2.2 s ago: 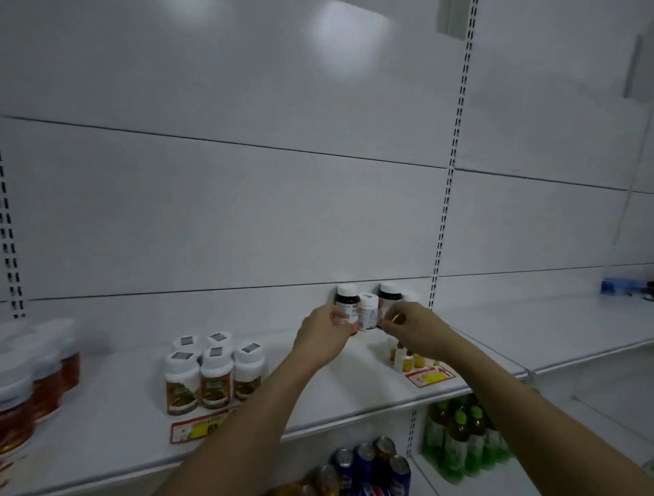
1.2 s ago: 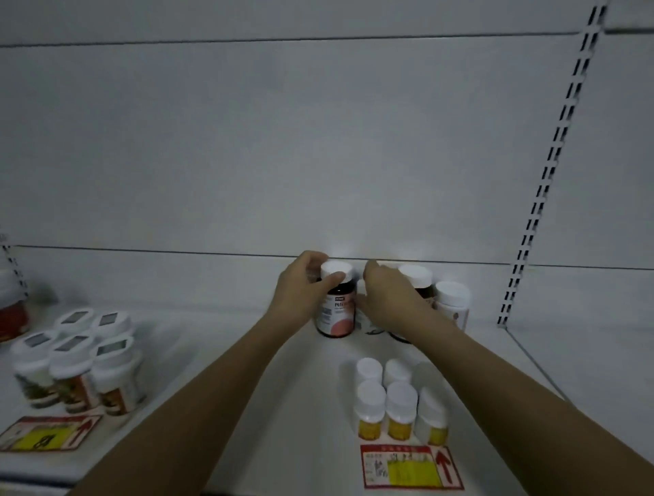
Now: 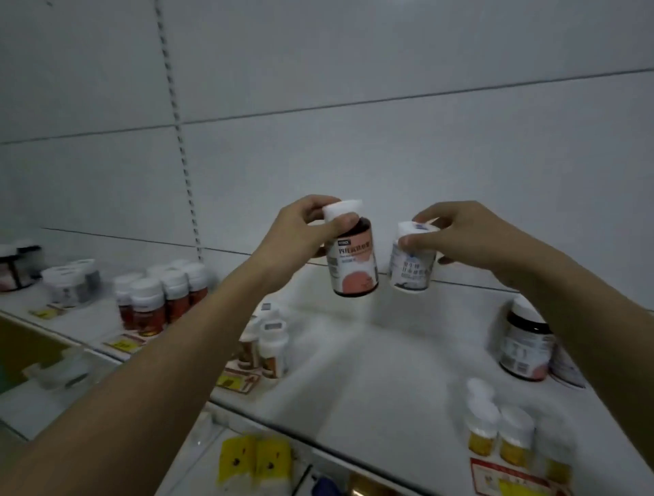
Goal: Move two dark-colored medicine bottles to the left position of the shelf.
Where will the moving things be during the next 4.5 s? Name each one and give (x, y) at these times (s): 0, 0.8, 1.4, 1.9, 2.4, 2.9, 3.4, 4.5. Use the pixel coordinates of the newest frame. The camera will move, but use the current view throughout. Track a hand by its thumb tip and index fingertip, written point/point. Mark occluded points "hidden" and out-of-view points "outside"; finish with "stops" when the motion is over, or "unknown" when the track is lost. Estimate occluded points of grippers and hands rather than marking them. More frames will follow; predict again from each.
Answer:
dark medicine bottle with pink label: (350, 251) outside outside outside (41, 239) (28, 220) (32, 229) (43, 250)
small white medicine bottle: (413, 257) outside (10, 223) (69, 245) (91, 269) stops
left hand: (351, 216)/(345, 205) outside outside outside (21, 219)/(37, 213) (1, 199)/(18, 193) outside/(11, 219) (11, 272)/(27, 269)
right hand: (402, 240)/(410, 229) outside outside/(29, 208) (63, 235)/(86, 231) (78, 266)/(107, 265) (3, 232)/(23, 216) (0, 238)/(25, 227) (17, 233)/(31, 227)

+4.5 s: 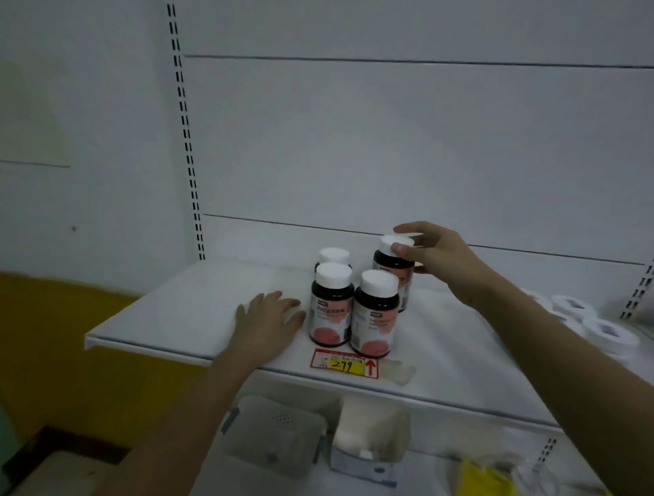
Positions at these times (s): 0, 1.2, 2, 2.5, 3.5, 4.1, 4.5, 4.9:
dark medicine bottle with pink label: (392, 272) (372, 283) stops
left hand: (302, 309)/(296, 299) (293, 302)/(293, 293) outside unknown
right hand: (393, 244)/(392, 232) (380, 312)/(392, 281) unknown

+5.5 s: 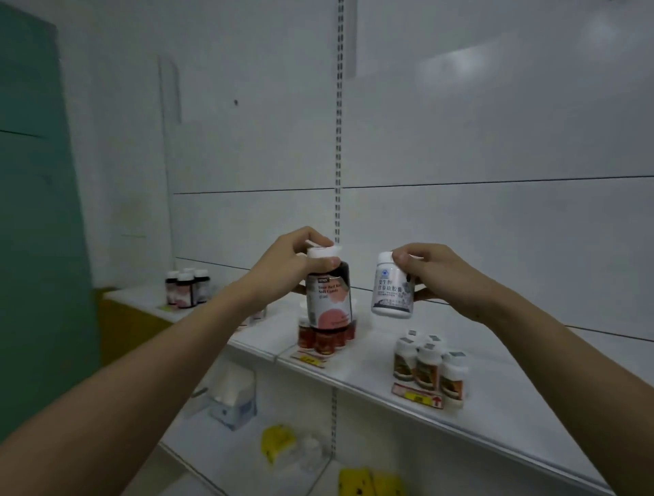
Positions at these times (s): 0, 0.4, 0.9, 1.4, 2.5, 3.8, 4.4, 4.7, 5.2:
dark medicine bottle with pink label: (328, 288) (200, 298) (185, 277) (154, 246) (198, 264) (200, 271) stops
small white medicine bottle: (393, 285) (260, 287) (227, 271) (194, 254) (219, 264) (199, 246) (235, 255) (248, 267) (249, 284)
left hand: (337, 257)/(332, 251) (199, 269)/(201, 261) (187, 258)/(190, 252) (151, 231)/(153, 226) (199, 261)/(205, 255) (190, 253)/(206, 239) (231, 264)/(239, 257) (236, 306)/(242, 304) (237, 306)/(244, 302)
right hand: (398, 254)/(385, 264) (259, 260)/(253, 266) (227, 253)/(228, 259) (193, 240)/(196, 243) (216, 258)/(217, 256) (200, 235)/(206, 236) (237, 244)/(243, 245) (249, 259)/(255, 258) (247, 282)/(252, 280)

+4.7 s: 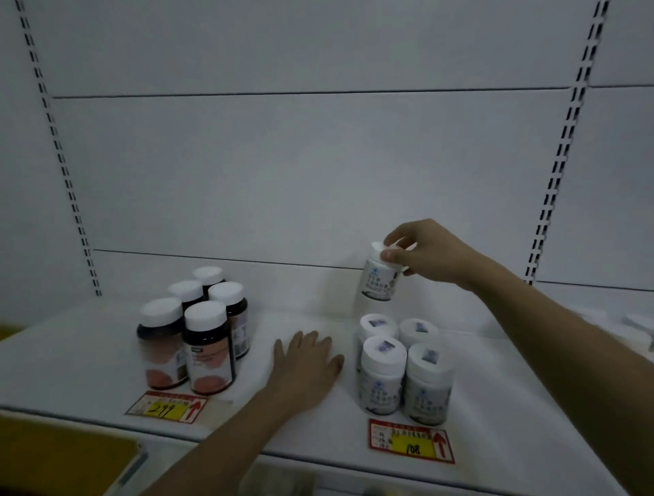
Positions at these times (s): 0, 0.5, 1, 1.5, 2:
small white medicine bottle: (381, 272) (374, 306) (385, 315) stops
left hand: (340, 354)/(328, 339) (342, 354)/(330, 333) (341, 353)/(330, 333) (368, 308)/(395, 324) (361, 312)/(389, 319)
right hand: (384, 252)/(385, 248) (367, 301)/(368, 293) (412, 283)/(398, 286) (441, 328)/(425, 335) (435, 329)/(423, 337)

